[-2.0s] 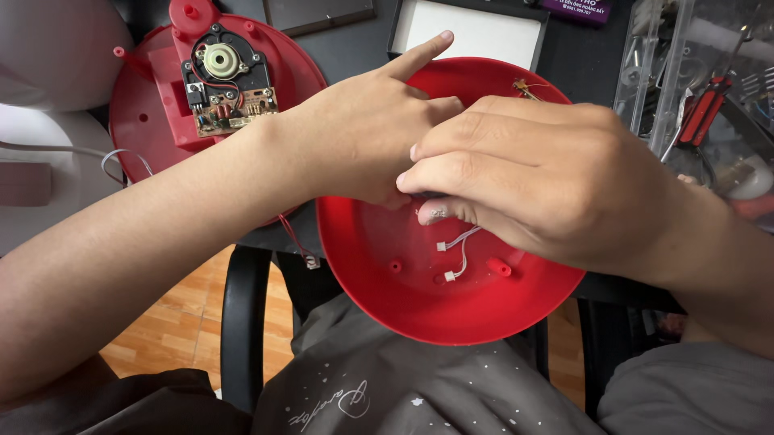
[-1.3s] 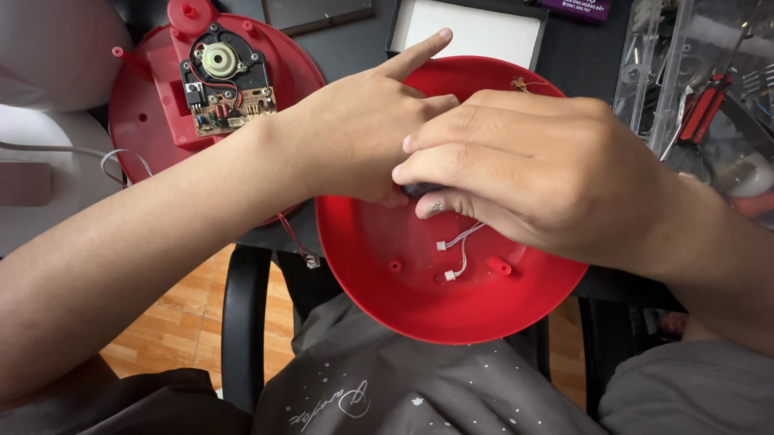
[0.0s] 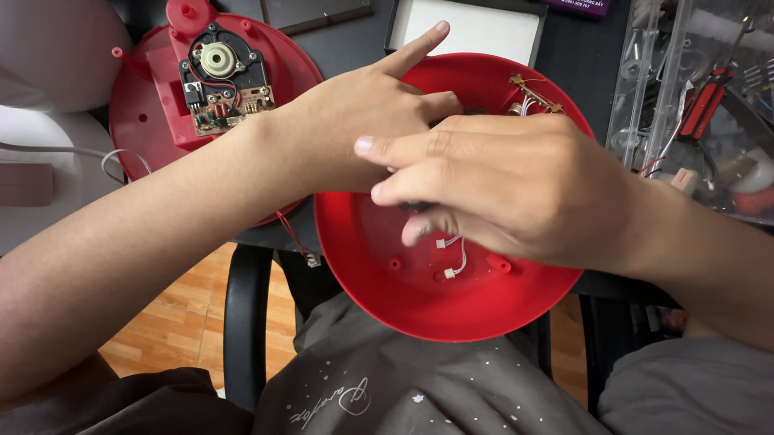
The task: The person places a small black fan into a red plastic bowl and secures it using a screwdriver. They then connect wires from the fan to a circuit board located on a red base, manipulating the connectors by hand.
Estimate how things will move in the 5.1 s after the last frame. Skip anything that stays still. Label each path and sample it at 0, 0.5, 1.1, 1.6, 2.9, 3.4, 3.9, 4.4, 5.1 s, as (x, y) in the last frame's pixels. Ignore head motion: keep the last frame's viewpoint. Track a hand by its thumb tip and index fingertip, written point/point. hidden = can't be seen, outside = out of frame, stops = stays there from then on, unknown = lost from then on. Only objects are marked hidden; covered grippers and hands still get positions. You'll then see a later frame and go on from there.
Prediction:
slim dark screwdriver: (417, 204) hidden hidden (415, 174) (426, 197) (425, 208) hidden hidden (424, 200)
left hand: (442, 158)/(445, 150) (432, 146)/(439, 151) (439, 147)/(446, 142) (438, 158)/(445, 154) (440, 161)/(444, 157) (440, 153)/(440, 155) (442, 164)/(444, 163) (444, 164)/(448, 155) (430, 143)/(459, 152)
right hand: (414, 200)/(390, 194) (404, 224)/(378, 194) (421, 201)/(402, 191) (428, 197)/(410, 194) (406, 209)/(403, 193) (415, 206)/(396, 205) (408, 208)/(395, 201) (426, 209)/(393, 208) (402, 225)/(394, 196)

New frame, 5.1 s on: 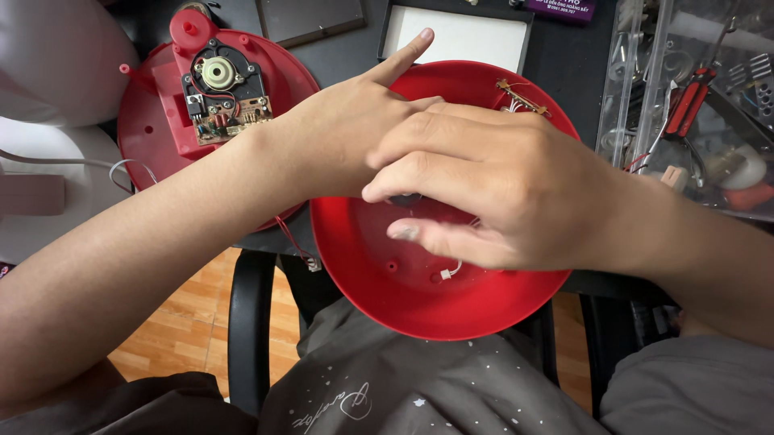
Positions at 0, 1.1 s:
left hand: (419, 147)/(448, 155) (427, 162)/(437, 161)
right hand: (387, 223)/(377, 195) (409, 210)/(372, 200)

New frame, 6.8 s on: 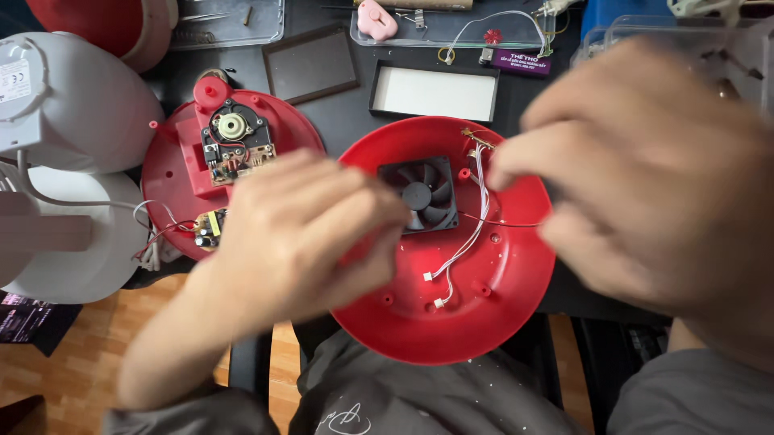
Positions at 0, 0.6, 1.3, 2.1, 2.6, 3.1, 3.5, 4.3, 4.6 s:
left hand: (396, 208)/(396, 216) (393, 283)/(391, 268) (393, 276)/(388, 270) stops

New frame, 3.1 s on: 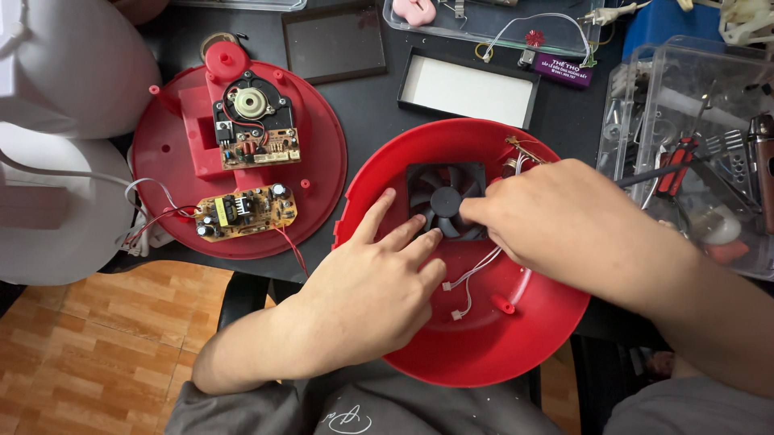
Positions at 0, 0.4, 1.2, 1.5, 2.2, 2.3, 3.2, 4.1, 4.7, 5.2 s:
right hand: (505, 217)/(492, 225) (506, 197)/(464, 189) (488, 217)/(480, 191) (498, 240)/(462, 171) (490, 236)/(449, 169) (491, 232)/(451, 172) (496, 229)/(456, 173) (493, 231)/(465, 179) stops

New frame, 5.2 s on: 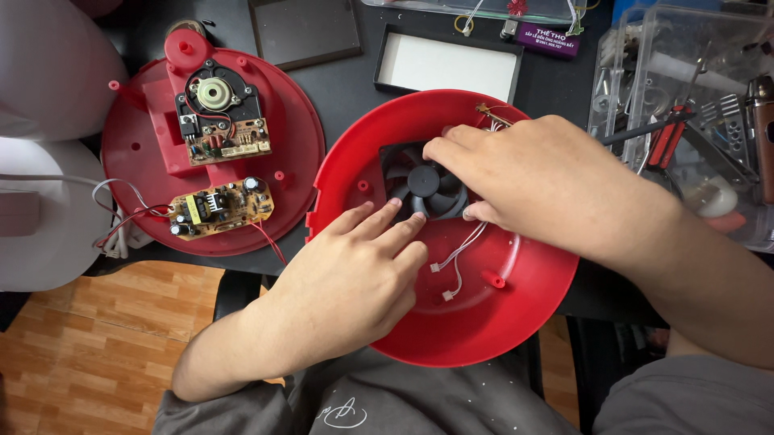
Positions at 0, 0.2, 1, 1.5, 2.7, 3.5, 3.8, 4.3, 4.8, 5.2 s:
red plastic bowl: (444, 228) (443, 228) (449, 234) (449, 234) (442, 202) stops
small black fan: (423, 181) (423, 180) (419, 164) stops
left hand: (413, 281)/(409, 257) (416, 273)/(413, 260) (417, 219)/(413, 219) (422, 237)/(410, 234) (422, 315)/(378, 326) (422, 324)/(383, 323) stops
right hand: (476, 214)/(445, 160) (476, 214)/(449, 163) (466, 177)/(479, 220) (457, 183)/(484, 230) (491, 185)/(521, 202) (492, 192)/(510, 201) (490, 185)/(510, 195) (486, 186)/(505, 193) (495, 183)/(509, 188) (500, 182)/(509, 188)

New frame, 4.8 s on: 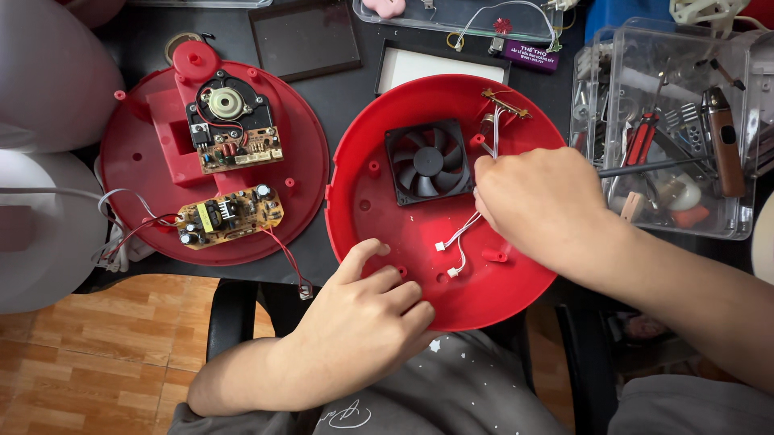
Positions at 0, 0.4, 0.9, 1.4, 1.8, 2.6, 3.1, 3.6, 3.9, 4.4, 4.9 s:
left hand: (440, 320)/(399, 321) (438, 321)/(398, 321) (449, 238)/(425, 236) (420, 169)/(433, 145) (418, 168)/(427, 165) (420, 177)/(422, 171) (423, 175)/(423, 171) (422, 174)/(423, 171) (420, 175)/(425, 172) (417, 177)/(423, 171) (414, 179)/(421, 174)
right hand: (494, 184)/(507, 189) (499, 183)/(507, 189) (497, 186)/(507, 188) (492, 200)/(504, 192) (495, 194)/(506, 188) (480, 181)/(498, 177) (479, 190)/(498, 185) (475, 190)/(496, 187) (482, 187)/(498, 186) (482, 182)/(500, 187) (485, 216)/(495, 209)

